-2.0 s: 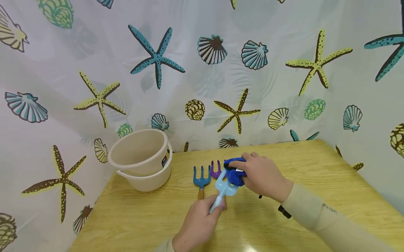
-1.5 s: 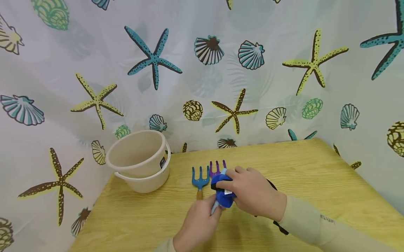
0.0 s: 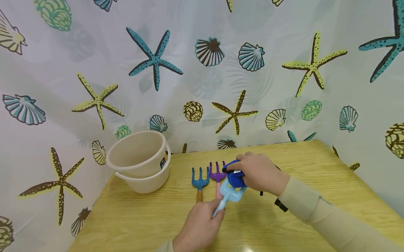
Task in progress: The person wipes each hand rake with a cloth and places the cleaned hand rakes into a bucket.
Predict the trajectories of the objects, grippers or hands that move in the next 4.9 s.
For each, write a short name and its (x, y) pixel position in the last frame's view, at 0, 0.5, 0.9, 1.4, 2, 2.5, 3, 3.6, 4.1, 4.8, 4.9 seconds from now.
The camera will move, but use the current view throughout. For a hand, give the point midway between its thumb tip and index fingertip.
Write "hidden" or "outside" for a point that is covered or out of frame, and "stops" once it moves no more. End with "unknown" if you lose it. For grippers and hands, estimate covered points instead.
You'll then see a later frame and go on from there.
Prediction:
light blue plastic hand rake: (227, 197) (229, 199) (230, 200) (233, 202) (231, 201) (222, 192) (219, 194) (223, 195) (218, 188) (219, 194) (215, 200)
blue cloth with black trim: (235, 175) (248, 177) (255, 181) (254, 170) (255, 180) (244, 175) (233, 185) (248, 177) (254, 185) (230, 187) (226, 193)
left hand: (225, 201) (224, 209) (226, 207) (230, 208) (227, 205) (223, 197) (223, 198) (223, 199) (219, 193) (224, 196) (224, 196)
right hand: (235, 169) (241, 170) (246, 174) (246, 162) (246, 172) (241, 169) (232, 181) (242, 172) (247, 177) (231, 183) (228, 188)

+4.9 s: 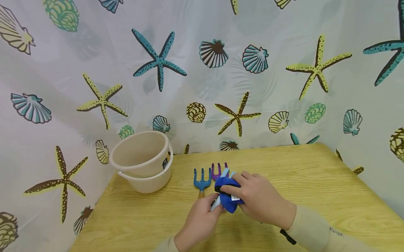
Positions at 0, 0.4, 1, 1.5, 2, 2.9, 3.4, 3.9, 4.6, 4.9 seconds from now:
light blue plastic hand rake: (217, 201) (223, 194) (221, 197) (221, 194) (223, 196) (218, 206) (221, 195) (221, 202) (214, 208) (225, 198)
blue cloth with black trim: (228, 195) (234, 180) (231, 187) (230, 184) (229, 181) (224, 194) (227, 175) (225, 185) (222, 191) (228, 179)
right hand: (230, 189) (233, 178) (233, 183) (232, 181) (229, 177) (223, 191) (227, 172) (224, 178) (222, 186) (228, 174)

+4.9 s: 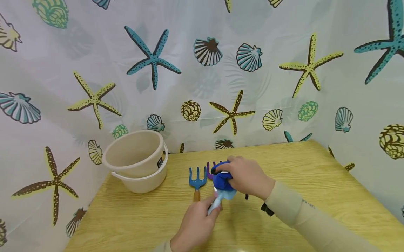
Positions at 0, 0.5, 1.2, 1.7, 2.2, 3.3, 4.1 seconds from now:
blue cloth with black trim: (223, 177) (235, 174) (249, 168) (243, 176) (249, 171) (253, 178) (252, 169)
right hand: (223, 172) (231, 167) (240, 158) (232, 169) (241, 162) (246, 168) (245, 161)

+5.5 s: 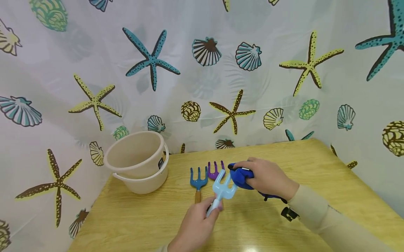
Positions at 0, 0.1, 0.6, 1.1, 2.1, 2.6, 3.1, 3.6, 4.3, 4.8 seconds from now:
light blue plastic hand rake: (220, 196) (220, 196) (222, 196) (219, 191) (221, 196) (214, 206) (218, 199) (185, 172) (127, 140) (137, 148)
blue cloth with black trim: (243, 178) (244, 178) (250, 184) (255, 170) (237, 176) (224, 198) (236, 179) (245, 179) (244, 178) (246, 181)
left hand: (222, 202) (222, 202) (222, 202) (219, 196) (223, 201) (223, 201) (219, 204) (185, 177) (131, 145) (137, 145)
right hand: (239, 170) (239, 171) (242, 174) (248, 161) (234, 173) (225, 193) (233, 175) (241, 175) (240, 175) (243, 178)

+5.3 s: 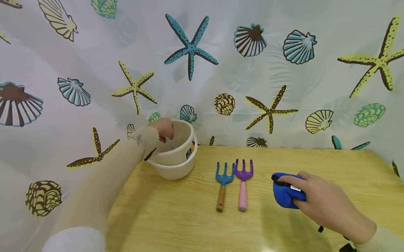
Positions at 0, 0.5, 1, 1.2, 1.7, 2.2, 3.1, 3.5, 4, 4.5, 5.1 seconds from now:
light blue plastic hand rake: (170, 142) (186, 134) stops
blue cloth with black trim: (287, 190) (288, 193) (283, 195) (283, 196) (286, 200) (288, 201) (281, 199) (268, 186) (245, 178) (245, 187) (251, 195)
teal hand rake with wooden handle: (223, 186) (223, 186) (223, 186) (223, 186) (224, 183) (224, 182) (219, 179) (226, 184) (236, 196) (238, 201) (244, 212)
left hand: (175, 135) (178, 123) (203, 161) (210, 185) (224, 195) (225, 196) (221, 188) (228, 194) (240, 205) (243, 209) (248, 220)
right hand: (282, 187) (283, 190) (279, 193) (278, 194) (283, 197) (285, 198) (276, 195) (264, 183) (243, 177) (245, 189) (251, 194)

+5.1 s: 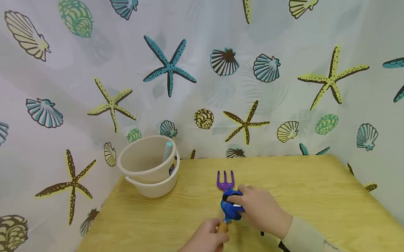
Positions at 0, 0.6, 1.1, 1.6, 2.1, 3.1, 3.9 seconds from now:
blue cloth with black trim: (232, 204) (223, 199) (227, 186) (226, 192) (231, 180) (232, 189) (233, 178)
teal hand rake with wooden handle: (226, 221) (219, 213) (225, 205) (223, 207) (222, 201) (217, 203) (215, 203)
left hand: (230, 228) (226, 218) (231, 213) (228, 214) (227, 208) (224, 210) (223, 210)
right hand: (232, 202) (224, 198) (229, 183) (229, 191) (232, 180) (230, 191) (230, 183)

